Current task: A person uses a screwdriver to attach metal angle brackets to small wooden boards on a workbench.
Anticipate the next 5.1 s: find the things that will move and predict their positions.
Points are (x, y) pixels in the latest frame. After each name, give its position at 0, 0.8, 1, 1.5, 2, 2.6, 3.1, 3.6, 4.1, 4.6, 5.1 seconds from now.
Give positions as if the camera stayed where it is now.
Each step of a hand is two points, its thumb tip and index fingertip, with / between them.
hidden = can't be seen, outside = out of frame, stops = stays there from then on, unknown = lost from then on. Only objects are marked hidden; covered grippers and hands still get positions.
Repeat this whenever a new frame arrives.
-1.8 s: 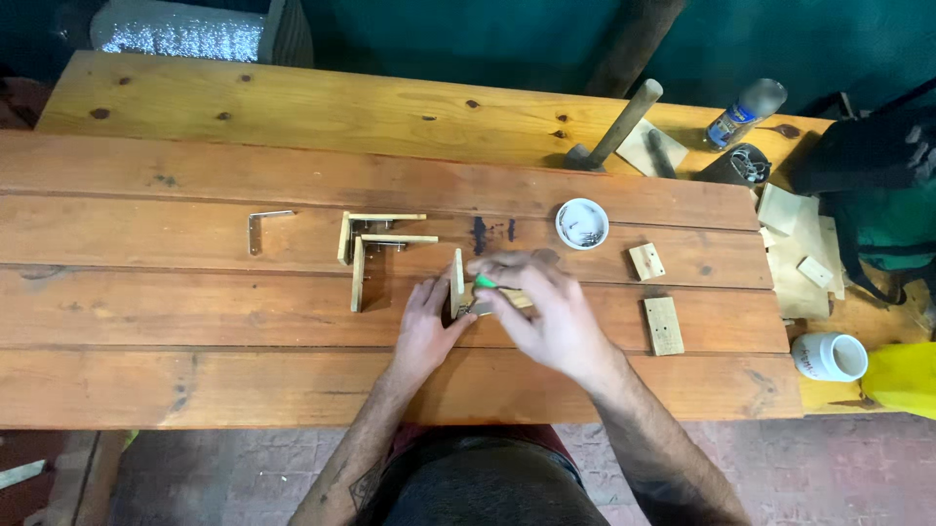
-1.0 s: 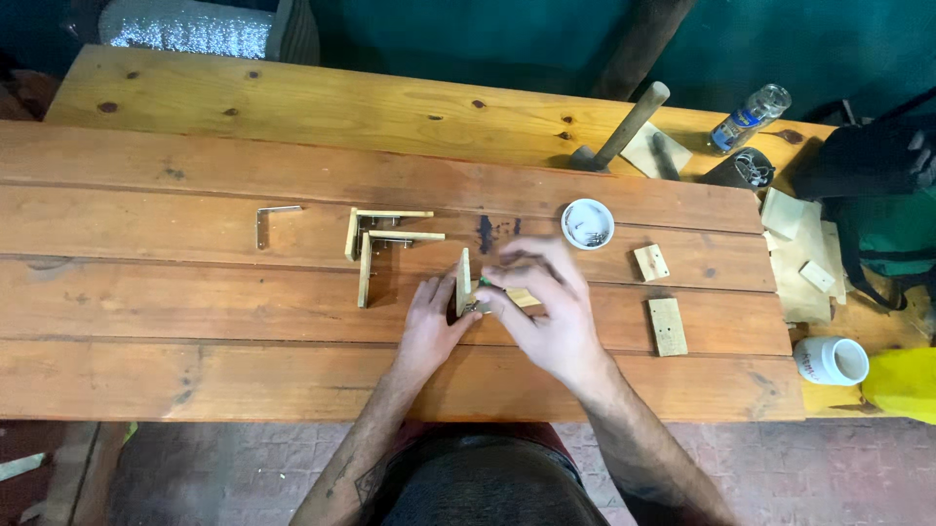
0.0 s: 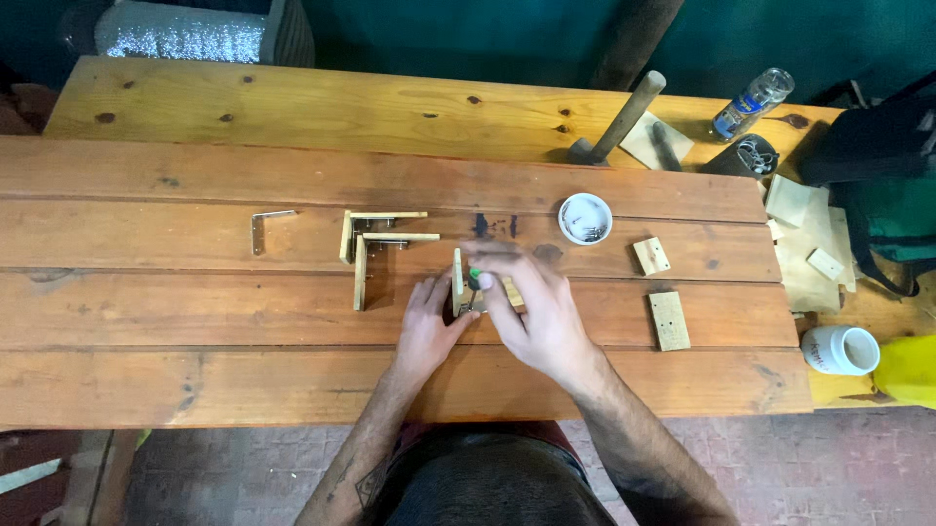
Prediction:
green and black screwdriver: (474, 281) (478, 271) (478, 283) (478, 277) (534, 252) (543, 318) (620, 239) (572, 314) (655, 380) (727, 390) (683, 374)
long wooden board with holes: (506, 294) (500, 292) (498, 295) (499, 293) (500, 291) (510, 284) (506, 290) (496, 290) (590, 317) (626, 335) (625, 328)
long wooden board with holes: (456, 281) (457, 278) (456, 279) (457, 278) (456, 279) (457, 279) (459, 278) (433, 274) stops
right hand: (484, 274)/(466, 260) (478, 276)/(480, 243) (476, 284)/(466, 260) (472, 283)/(469, 254) (539, 257)/(516, 223) (473, 307)/(477, 299) (589, 221)/(587, 209) (507, 314)/(507, 279) (580, 341)/(612, 327) (657, 336)/(681, 329) (614, 330)/(634, 315)

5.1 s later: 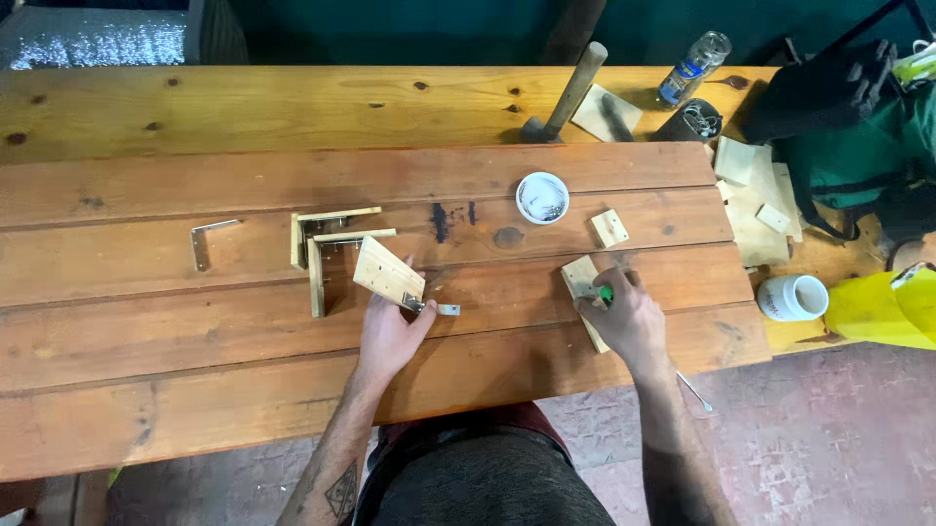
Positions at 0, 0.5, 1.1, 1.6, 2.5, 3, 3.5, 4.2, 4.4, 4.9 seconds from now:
green and black screwdriver: (648, 340) (673, 344) (643, 319) (566, 330) (522, 275) (533, 262) (524, 261) (512, 265) stops
long wooden board with holes: (589, 302) (623, 315) (633, 315) (646, 314) stops
long wooden board with holes: (388, 275) (388, 276) (429, 271) (474, 358) (486, 295) (493, 296) stops
metal angle bracket: (437, 308) (436, 310) (440, 333) (446, 317) (458, 287) stops
short wooden board with holes: (613, 288) (616, 279) (638, 280) stops
left hand: (438, 301)/(421, 277) (437, 303)/(417, 273) (449, 337)/(424, 286) (447, 378)/(459, 332) (466, 319)/(453, 273) (470, 320)/(453, 286) stops
right hand: (579, 306)/(597, 288) (612, 304)/(633, 287) (585, 286)/(587, 262) (499, 364)/(482, 327) (507, 291)/(497, 245) (522, 260)/(532, 238) (515, 258)/(522, 239) (520, 267)/(506, 234) (517, 257)/(531, 233) (523, 272)/(523, 261)

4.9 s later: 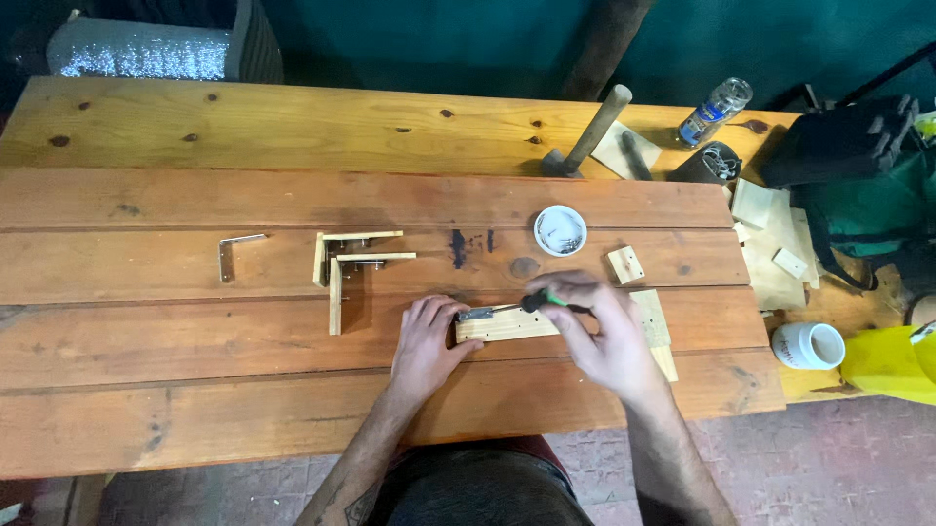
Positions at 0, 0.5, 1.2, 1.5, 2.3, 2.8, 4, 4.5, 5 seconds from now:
green and black screwdriver: (531, 302) (538, 296) (535, 304) (535, 313) (540, 312) (545, 298) (549, 332) (623, 265) (555, 322)
right hand: (542, 305)/(543, 295) (554, 285)/(564, 272) (549, 307)/(549, 296) (567, 323)/(551, 308) (558, 313)/(561, 298) (562, 293)/(575, 272) (492, 310)/(495, 308) (574, 229)/(573, 216) (489, 310)/(489, 305)

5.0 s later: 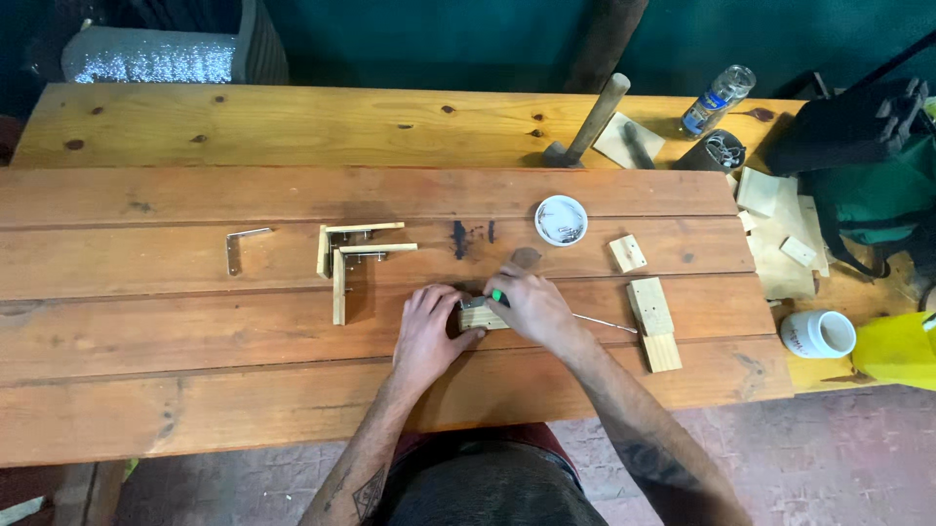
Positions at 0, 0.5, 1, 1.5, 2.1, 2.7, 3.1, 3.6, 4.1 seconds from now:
green and black screwdriver: (556, 311) (558, 311) (514, 270) (514, 277) (495, 284) (504, 274) (503, 277) (501, 283) (495, 282)
right hand: (490, 301)/(490, 296) (496, 302)/(499, 302) (500, 267)/(501, 235) (500, 277)/(503, 245) (480, 288)/(496, 259) (509, 273)/(518, 246) (513, 270)/(504, 251) (513, 277)/(515, 250) (511, 276)/(490, 250)

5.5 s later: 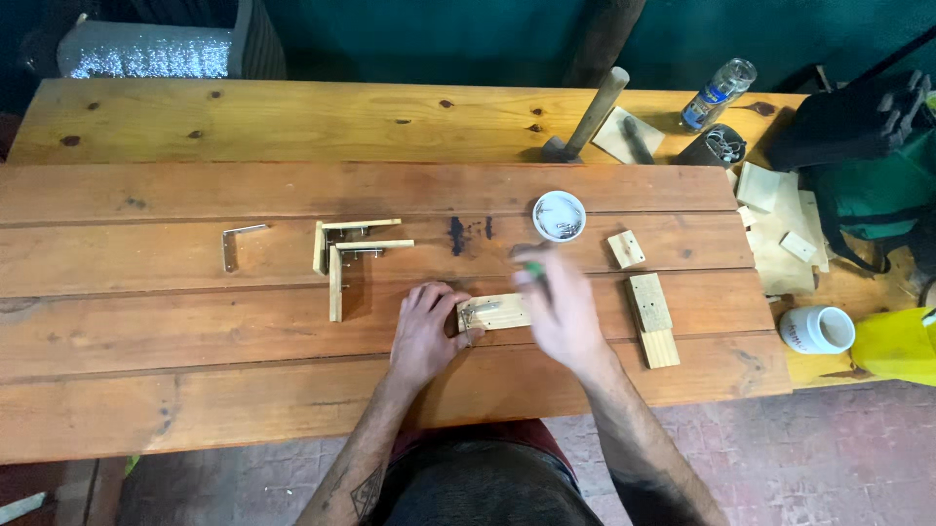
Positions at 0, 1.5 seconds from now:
green and black screwdriver: (532, 275) (576, 272)
left hand: (477, 334)/(468, 302) (464, 316)/(464, 301)
right hand: (521, 271)/(513, 255) (553, 245)/(562, 249)

